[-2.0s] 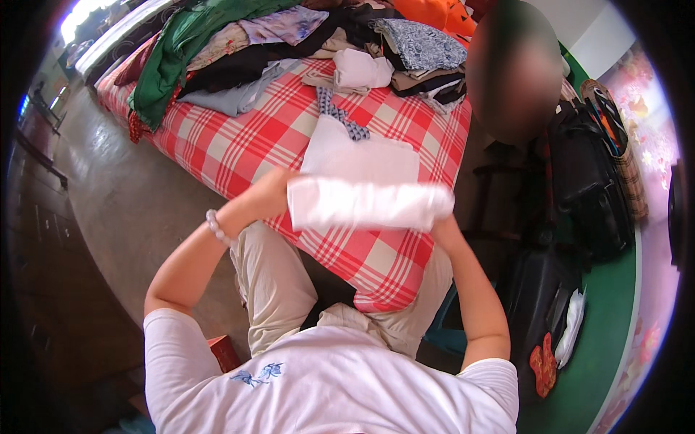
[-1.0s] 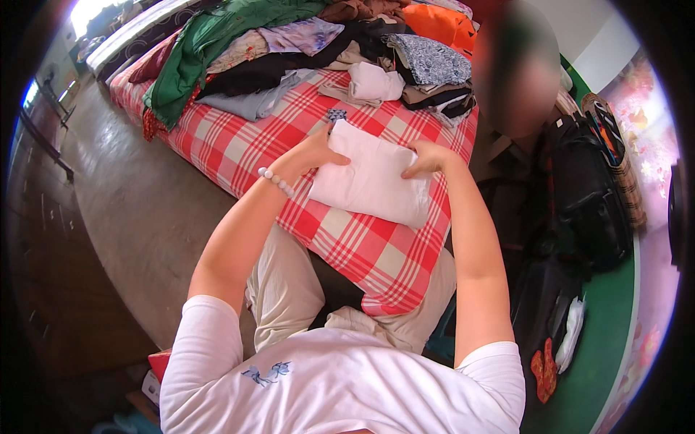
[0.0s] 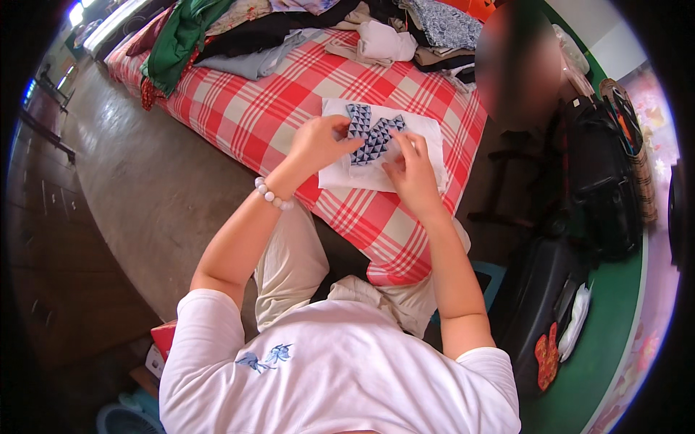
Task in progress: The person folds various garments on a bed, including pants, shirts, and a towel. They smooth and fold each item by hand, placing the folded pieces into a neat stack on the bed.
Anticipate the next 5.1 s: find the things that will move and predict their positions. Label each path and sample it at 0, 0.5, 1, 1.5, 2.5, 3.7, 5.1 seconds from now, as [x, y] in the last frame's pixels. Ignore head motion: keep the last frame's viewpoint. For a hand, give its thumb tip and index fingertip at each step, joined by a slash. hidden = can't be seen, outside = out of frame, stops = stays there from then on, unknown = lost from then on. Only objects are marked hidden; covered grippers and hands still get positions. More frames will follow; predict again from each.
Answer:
white garment with blue patterned trim: [382, 146] [380, 147] [382, 146] [379, 144] [385, 149] [388, 148] [451, 21]
left hand: [352, 140]/[348, 129] [343, 155]/[353, 144] [335, 154]/[345, 147] [338, 173]/[354, 162] [347, 162]/[350, 154] [340, 172]/[349, 162] [424, 39]/[431, 26]
right hand: [388, 169]/[390, 137] [379, 198]/[366, 179] [365, 190]/[368, 167] [411, 166]/[399, 153] [349, 200]/[354, 192] [450, 181]/[450, 173] [443, 34]/[447, 26]

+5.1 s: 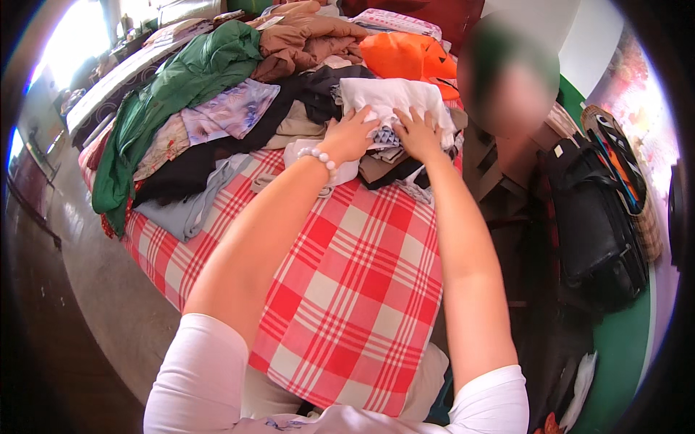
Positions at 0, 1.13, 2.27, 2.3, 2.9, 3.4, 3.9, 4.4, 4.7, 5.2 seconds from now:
white garment with blue patterned trim: [393, 109] [390, 137] stops
white T-shirt with navy and yellow patches: [309, 158] [311, 356] [283, 375] [284, 363] [312, 327] [308, 322] [308, 317] [298, 345] [306, 343] [306, 336]
left hand: [365, 139]/[372, 118] [305, 297]/[297, 295] [79, 230]/[89, 230] [89, 220]/[100, 216] [203, 279]/[192, 253] [158, 242]/[156, 226] [180, 293]/[180, 280] [133, 282]/[145, 274] [158, 300]/[164, 291] [151, 297]/[159, 290]
right hand: [389, 124]/[393, 108] [369, 308]/[349, 287] [550, 298]/[520, 283] [541, 286]/[510, 274] [436, 299]/[433, 288] [480, 279]/[463, 269] [415, 337]/[409, 330] [493, 322]/[489, 313] [462, 330]/[456, 323] [427, 352]/[438, 333]

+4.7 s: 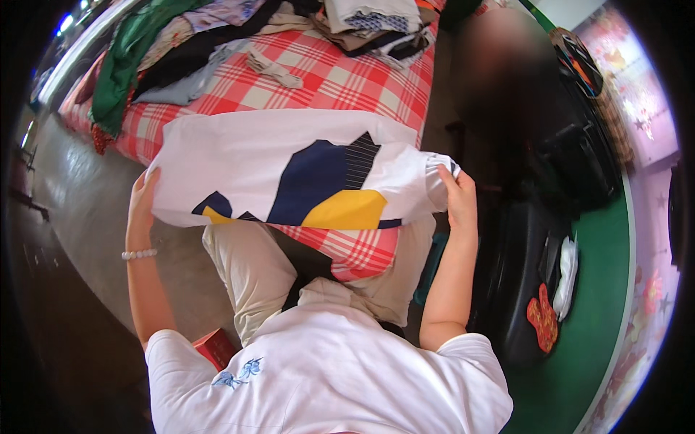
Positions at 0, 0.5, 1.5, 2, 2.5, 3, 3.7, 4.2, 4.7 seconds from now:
white T-shirt with navy and yellow patches: [302, 177] [301, 176] [298, 128] [292, 137] [295, 137] [298, 112] [277, 115] stops
left hand: [158, 168]/[163, 164] [150, 170]/[157, 166] [155, 80]/[155, 84] [180, 167]/[167, 168] [170, 171]/[172, 170] [159, 164]/[165, 158] [155, 142]/[161, 136] [167, 133]/[172, 134] [164, 133]/[169, 136]
right hand: [445, 165]/[438, 163] [415, 189]/[423, 176] [427, 82]/[426, 84] [409, 171]/[414, 166] [418, 151]/[414, 141] [413, 139]/[428, 120] [401, 180]/[401, 159] [412, 171]/[406, 171] [417, 164]/[414, 160]

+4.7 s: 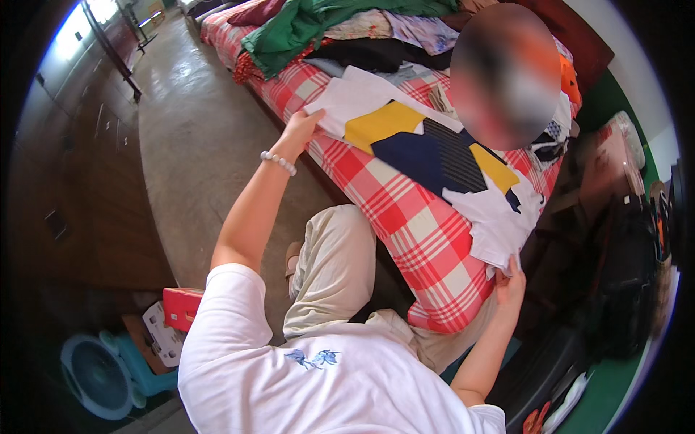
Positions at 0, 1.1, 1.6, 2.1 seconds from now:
left hand: [323, 108]/[323, 112] [315, 115]/[312, 115] [315, 116]/[311, 115] [317, 124]/[316, 120]
right hand: [515, 256]/[512, 251] [483, 261]/[494, 252] [503, 228]/[510, 220] [478, 236]/[485, 228]

